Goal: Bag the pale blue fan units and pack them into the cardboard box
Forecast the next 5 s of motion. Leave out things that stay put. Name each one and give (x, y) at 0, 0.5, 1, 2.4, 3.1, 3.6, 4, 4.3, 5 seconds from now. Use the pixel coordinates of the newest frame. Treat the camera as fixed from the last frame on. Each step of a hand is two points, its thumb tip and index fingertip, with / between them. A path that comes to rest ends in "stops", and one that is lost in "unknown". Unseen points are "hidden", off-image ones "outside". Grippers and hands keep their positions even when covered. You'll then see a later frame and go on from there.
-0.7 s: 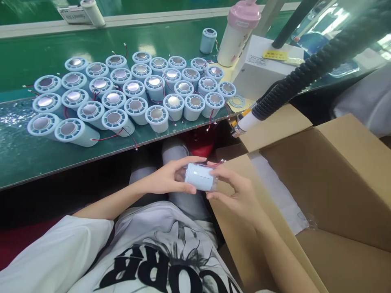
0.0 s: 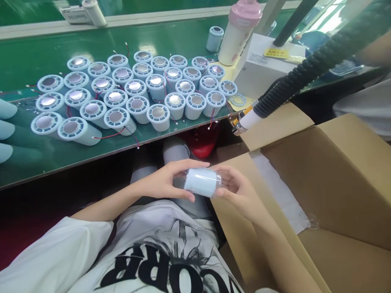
pale blue fan unit: (201, 182) (202, 182) (203, 182) hidden (163, 15) stops
pale blue fan unit: (159, 116) (159, 116) (159, 116) (159, 116) (159, 116) (169, 152) (175, 170) (181, 180) (190, 175)
clear plastic sleeve: (205, 183) (205, 182) (206, 183) hidden (163, 17) stops
clear plastic sleeve: hidden hidden hidden (295, 226) (269, 206) (239, 184) (205, 178) (199, 170) (197, 177)
right hand: (213, 190)/(211, 171) (217, 169)/(208, 177) (219, 166)/(206, 192) (302, 206)/(298, 207) unknown

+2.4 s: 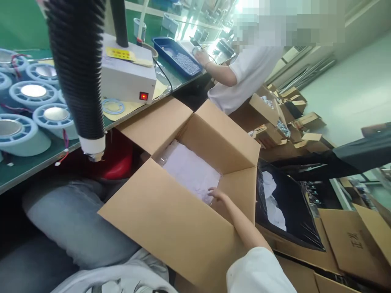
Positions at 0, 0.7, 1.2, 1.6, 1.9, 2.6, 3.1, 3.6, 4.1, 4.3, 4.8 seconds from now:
pale blue fan unit: outside outside outside outside outside (18, 291) outside outside outside outside outside
clear plastic sleeve: (208, 198) (177, 214) (103, 251) outside (24, 277) outside outside outside outside outside outside

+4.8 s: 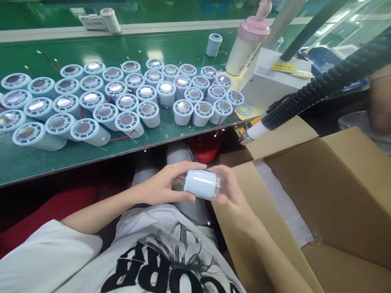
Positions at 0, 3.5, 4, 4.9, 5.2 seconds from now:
pale blue fan unit: (201, 184) (166, 45) stops
pale blue fan unit: (129, 125) (155, 157) (182, 184) (194, 175) (195, 180)
clear plastic sleeve: (203, 185) (167, 46) stops
clear plastic sleeve: hidden (221, 185) (204, 168) (205, 178) (201, 182)
left hand: (195, 201)/(207, 168) (144, 121)/(163, 151) (198, 179)/(193, 182) (194, 186)/(200, 162) (191, 198)/(204, 162)
right hand: (214, 193)/(210, 174) (221, 189)/(213, 173) (208, 180)/(198, 176) (202, 191)/(199, 173) (203, 198)/(205, 175)

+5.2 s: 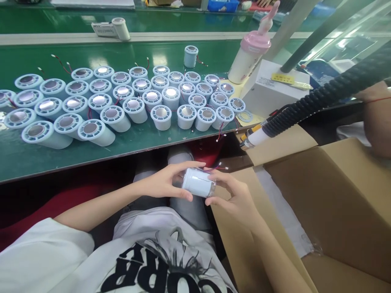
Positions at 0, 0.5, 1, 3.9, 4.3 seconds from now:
pale blue fan unit: (197, 182) (199, 186) (198, 186) (220, 55) (220, 55)
pale blue fan unit: (161, 117) (161, 117) (161, 117) (157, 118) (161, 134)
clear plastic sleeve: (203, 184) (204, 187) (201, 187) (220, 56) (220, 56)
left hand: (192, 200)/(206, 165) (191, 204)/(208, 170) (189, 205)/(207, 171) (169, 119)/(146, 116) (162, 142)/(158, 125)
right hand: (204, 201)/(207, 178) (211, 196)/(210, 176) (215, 180)/(210, 180) unknown

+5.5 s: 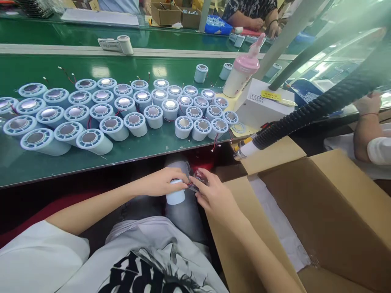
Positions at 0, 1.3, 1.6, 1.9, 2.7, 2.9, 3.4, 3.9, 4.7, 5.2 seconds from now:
pale blue fan unit: (175, 192) (192, 190) (192, 192) (193, 194) (223, 169) (233, 164) (234, 182) (226, 196) (201, 156) (178, 63)
clear plastic sleeve: (197, 181) (196, 192) (196, 193) (197, 194) (225, 171) (234, 166) (236, 184) (227, 197) (202, 158) (178, 64)
left hand: (188, 185)/(189, 189) (187, 209)/(201, 174) (186, 210)/(202, 177) (185, 210)/(202, 178) (217, 170)/(222, 155) (229, 164)/(232, 154) (209, 194)/(227, 171) (204, 210)/(217, 180) (183, 174)/(190, 162) (187, 60)/(180, 61)
right hand: (202, 194)/(190, 181) (202, 207)/(203, 184) (203, 207)/(204, 185) (206, 201)/(204, 185) (228, 168)/(218, 169) (233, 165)/(223, 164) (230, 176)/(216, 187) (215, 220)/(225, 193) (248, 178)/(239, 179) unknown

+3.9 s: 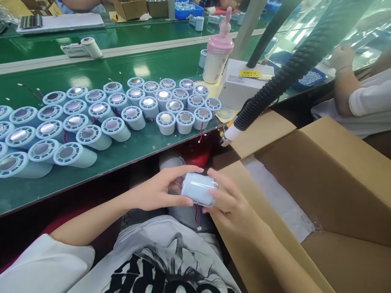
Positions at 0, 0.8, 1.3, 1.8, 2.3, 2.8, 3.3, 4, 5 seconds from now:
pale blue fan unit: (199, 189) (174, 152) (145, 58) (149, 59) stops
pale blue fan unit: (166, 123) (166, 123) (166, 123) (163, 123) (168, 183) (179, 178) (183, 179) (184, 186) (187, 191)
clear plastic sleeve: (200, 190) (175, 153) (146, 60) (149, 60) stops
clear plastic sleeve: hidden hidden hidden hidden (197, 175) (188, 179) (193, 180) (189, 187) (190, 192)
left hand: (193, 205)/(204, 171) (168, 172)/(177, 159) (155, 53)/(149, 56) (179, 126)/(161, 126) (169, 164)/(177, 171) (184, 195)/(187, 167) (185, 195)/(189, 168) (181, 202)/(190, 170) (178, 210)/(192, 174)
right hand: (207, 211)/(210, 184) (238, 163)/(231, 166) unknown

